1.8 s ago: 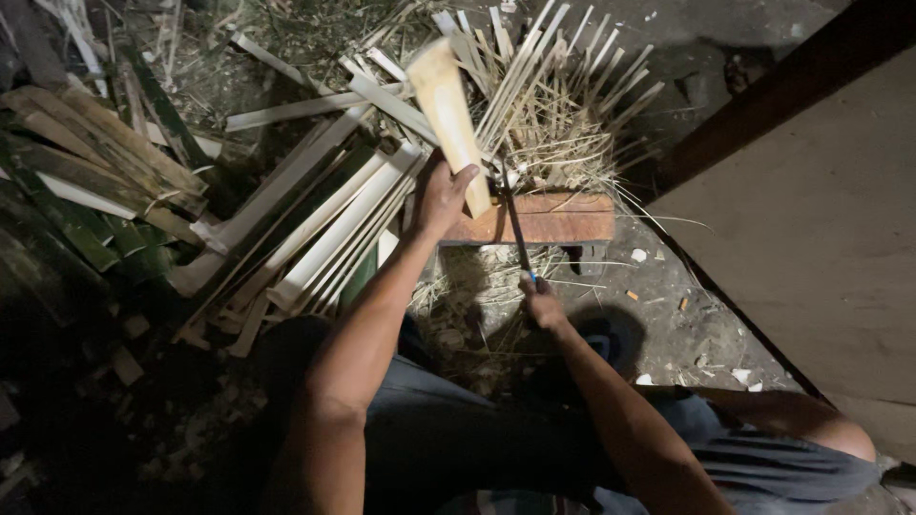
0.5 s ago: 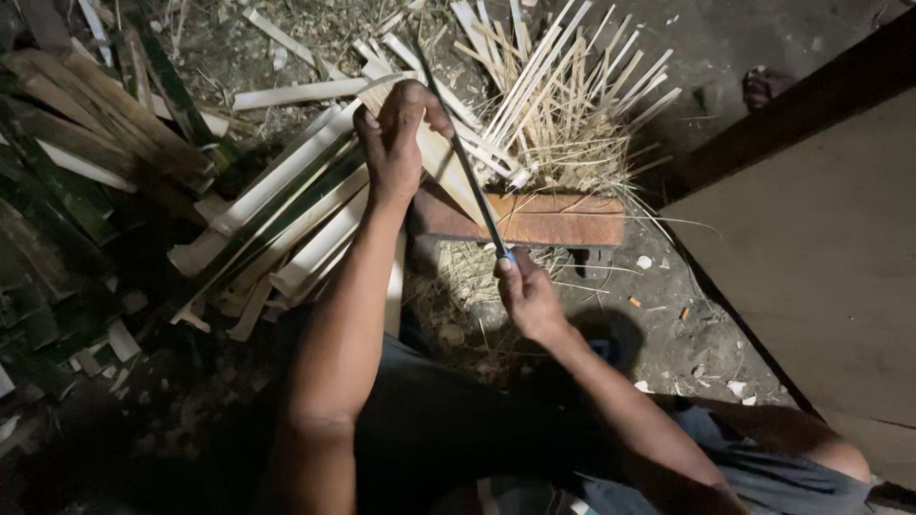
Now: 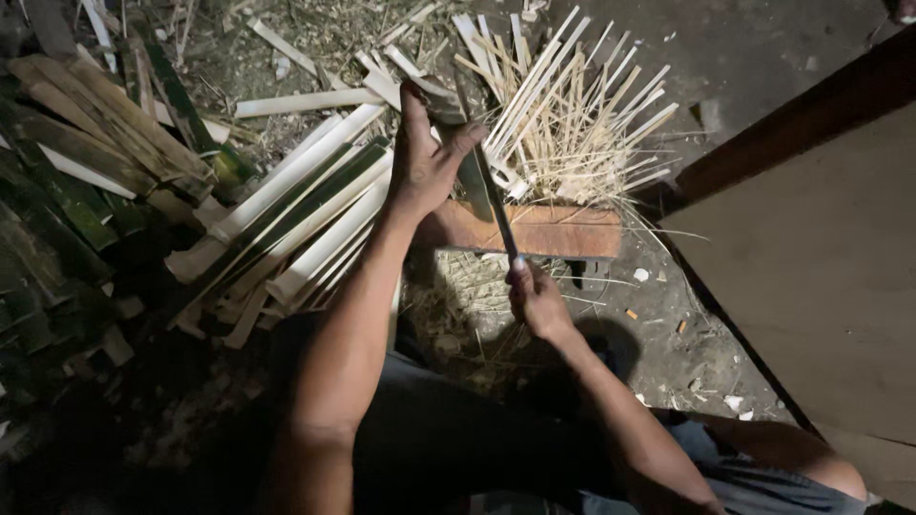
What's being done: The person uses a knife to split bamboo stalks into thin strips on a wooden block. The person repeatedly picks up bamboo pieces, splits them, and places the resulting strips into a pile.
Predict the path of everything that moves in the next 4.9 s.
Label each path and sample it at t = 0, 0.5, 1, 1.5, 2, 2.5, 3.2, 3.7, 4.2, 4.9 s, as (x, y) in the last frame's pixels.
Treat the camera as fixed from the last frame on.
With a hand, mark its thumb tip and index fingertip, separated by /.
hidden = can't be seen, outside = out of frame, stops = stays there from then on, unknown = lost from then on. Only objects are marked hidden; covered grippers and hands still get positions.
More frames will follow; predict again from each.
long knife with blue handle: (491, 189) (494, 216) (502, 230) (468, 226) (394, 235) (318, 219) (366, 209) (387, 207) (419, 160) (543, 136)
wide green-skinned bamboo slat: (465, 157) (436, 144) (395, 129) (334, 130) (182, 240) outside (69, 111) stops
pale bamboo slat: hidden hidden hidden hidden hidden hidden hidden (349, 211) (347, 111) (492, 164)
left hand: (473, 125)/(433, 76) (451, 111)/(410, 83) (442, 153)/(422, 144) (424, 195)/(404, 177) (352, 254)/(354, 251) (258, 239)/(249, 238) (349, 245)/(343, 244) (320, 227)/(312, 222) (354, 185)/(330, 169) (506, 165)/(467, 120)
right hand: (520, 273)/(514, 290) (514, 267)/(513, 284) (512, 280)/(514, 299) (490, 276)/(491, 298) (431, 276)/(439, 292) (375, 261)/(386, 270) (406, 255)/(417, 274) (424, 256)/(432, 273) (438, 250)/(447, 256) (540, 247)/(549, 225)

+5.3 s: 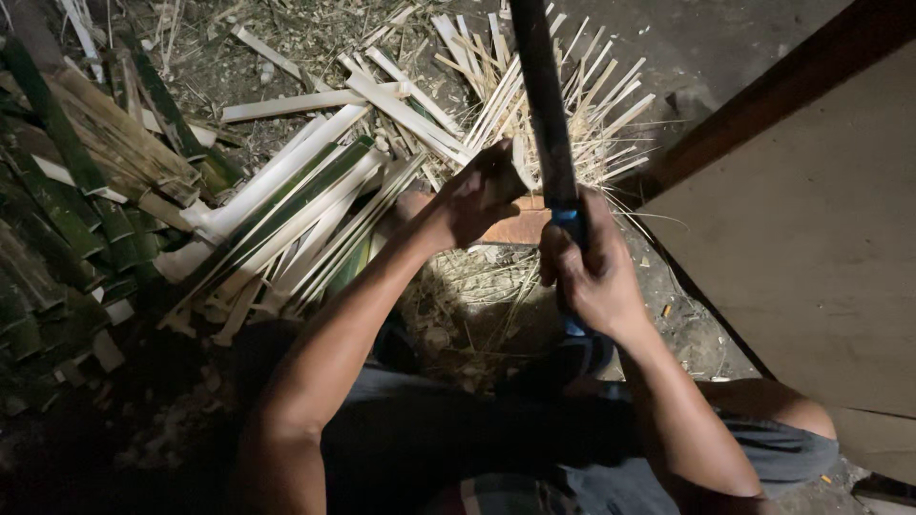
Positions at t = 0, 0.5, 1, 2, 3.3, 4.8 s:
long knife with blue handle: (550, 129) (544, 129) (563, 122) (555, 119) (486, 125) (487, 208)
pale bamboo slat: (512, 175) (522, 176) (540, 174) (521, 170) (470, 120) (444, 138)
thin tan bamboo strip: hidden hidden hidden hidden (505, 91) (541, 143)
left hand: (506, 206)/(499, 150) (522, 215)/(520, 151) (528, 211)/(534, 152) outside (486, 76)/(485, 37) (440, 87)/(447, 105)
right hand: (554, 233)/(554, 197) (557, 238)/(553, 211) (580, 242)/(590, 209) (589, 209)/(602, 180) (511, 223)/(514, 204) (498, 244)/(509, 241)

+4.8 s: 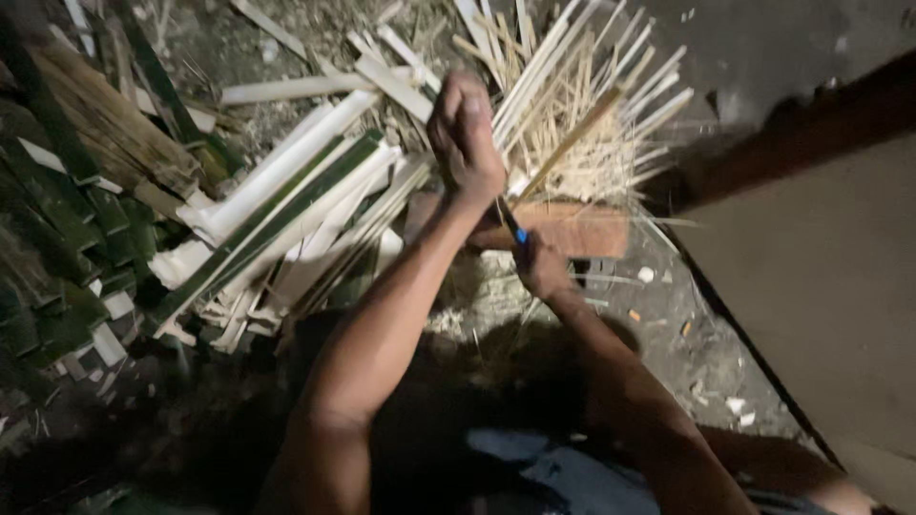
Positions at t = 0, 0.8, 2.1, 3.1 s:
long knife with blue handle: (505, 212) (518, 237) (513, 227) (487, 215)
pale bamboo slat: (472, 157) (450, 175) (483, 190) (456, 186)
left hand: (471, 100)/(478, 118) (446, 98)/(430, 101) (508, 136)/(497, 125) (432, 114)/(427, 107)
right hand: (517, 251)/(528, 248) (551, 298)/(565, 294) (525, 278)/(521, 289) (508, 288)/(510, 290)

